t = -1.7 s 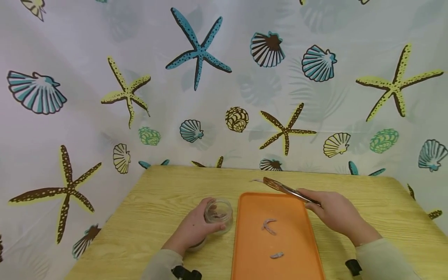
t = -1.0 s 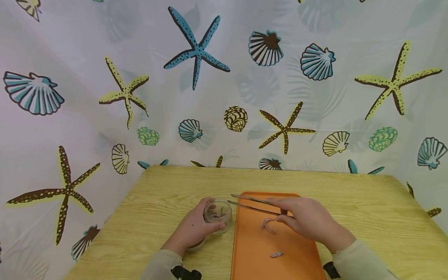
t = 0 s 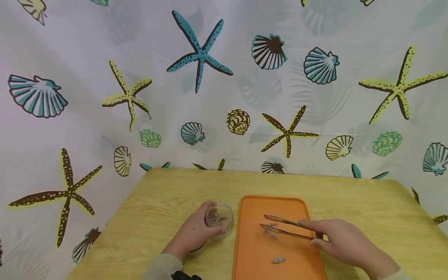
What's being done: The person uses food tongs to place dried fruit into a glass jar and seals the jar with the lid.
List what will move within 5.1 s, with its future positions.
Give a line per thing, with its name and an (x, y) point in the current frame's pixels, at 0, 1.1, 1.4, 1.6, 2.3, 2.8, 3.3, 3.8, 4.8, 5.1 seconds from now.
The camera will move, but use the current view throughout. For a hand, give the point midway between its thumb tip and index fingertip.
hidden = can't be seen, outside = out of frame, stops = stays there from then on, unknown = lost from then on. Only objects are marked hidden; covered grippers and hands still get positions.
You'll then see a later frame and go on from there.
metal food tongs: (301, 230) (304, 236) (302, 235) (300, 234) (297, 227) (286, 219) (267, 213) (258, 210) (278, 218) (291, 222)
dried fruit strip: (272, 236) (272, 232) (271, 230) (269, 228) (266, 219) (256, 212) (238, 207) (230, 206) hidden hidden
right hand: (283, 224) (286, 231) (284, 230) (283, 228) (283, 222) (272, 214) (255, 208) (247, 206) (263, 213) (275, 215)

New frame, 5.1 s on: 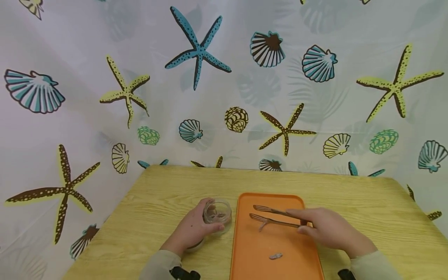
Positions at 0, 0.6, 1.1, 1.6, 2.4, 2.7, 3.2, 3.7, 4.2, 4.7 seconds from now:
metal food tongs: (288, 219) (301, 224) (301, 228) (297, 226) (282, 217) (274, 214) (261, 210) (259, 211) (266, 216) (280, 223)
curved dried fruit strip: (265, 225) (265, 225) (264, 226) (261, 224) (247, 210) (239, 207) (225, 204) hidden hidden hidden
right hand: (272, 212) (282, 217) (282, 221) (280, 220) (266, 211) (260, 209) (248, 206) (245, 206) (251, 210) (264, 215)

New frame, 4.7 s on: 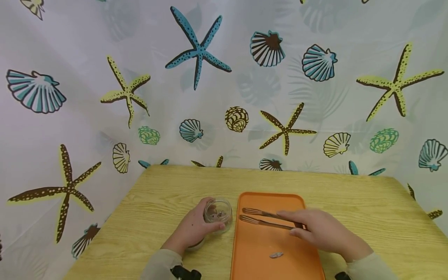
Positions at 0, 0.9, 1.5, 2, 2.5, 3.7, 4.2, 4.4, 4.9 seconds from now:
metal food tongs: (280, 222) (308, 248) (313, 254) (314, 256) (311, 244) (277, 214) (261, 209) stops
short dried fruit piece: (277, 255) (277, 255) (277, 259) (278, 263) (279, 244) (246, 211) (231, 206) (229, 205) hidden
right hand: (264, 214) (289, 237) (297, 242) (297, 243) (294, 236) (262, 210) (247, 205) stops

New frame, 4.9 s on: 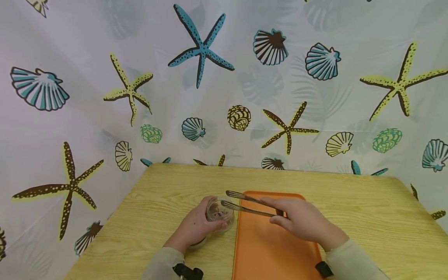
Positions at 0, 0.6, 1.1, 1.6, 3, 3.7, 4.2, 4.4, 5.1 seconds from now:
metal food tongs: (262, 208) (282, 207) (313, 203) (342, 208) (336, 218) (338, 221) stops
right hand: (247, 203) (265, 202) (294, 197) (319, 198) (298, 199) (262, 196) (230, 200) (222, 200) (213, 205)

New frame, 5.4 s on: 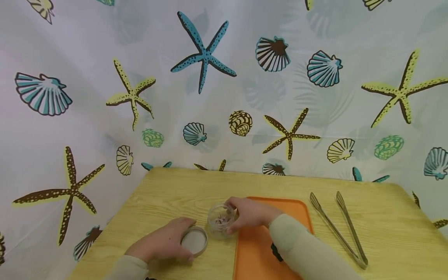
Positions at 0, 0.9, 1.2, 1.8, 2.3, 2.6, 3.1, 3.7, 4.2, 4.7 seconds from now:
white jar lid: (194, 241) (197, 219) (205, 215) (214, 218) (213, 216) (215, 217) (214, 216) (214, 217) (215, 216) (218, 217)
left hand: (189, 228) (194, 207) (201, 203) (210, 206) (209, 202) (211, 205) (207, 203) (207, 206) stops

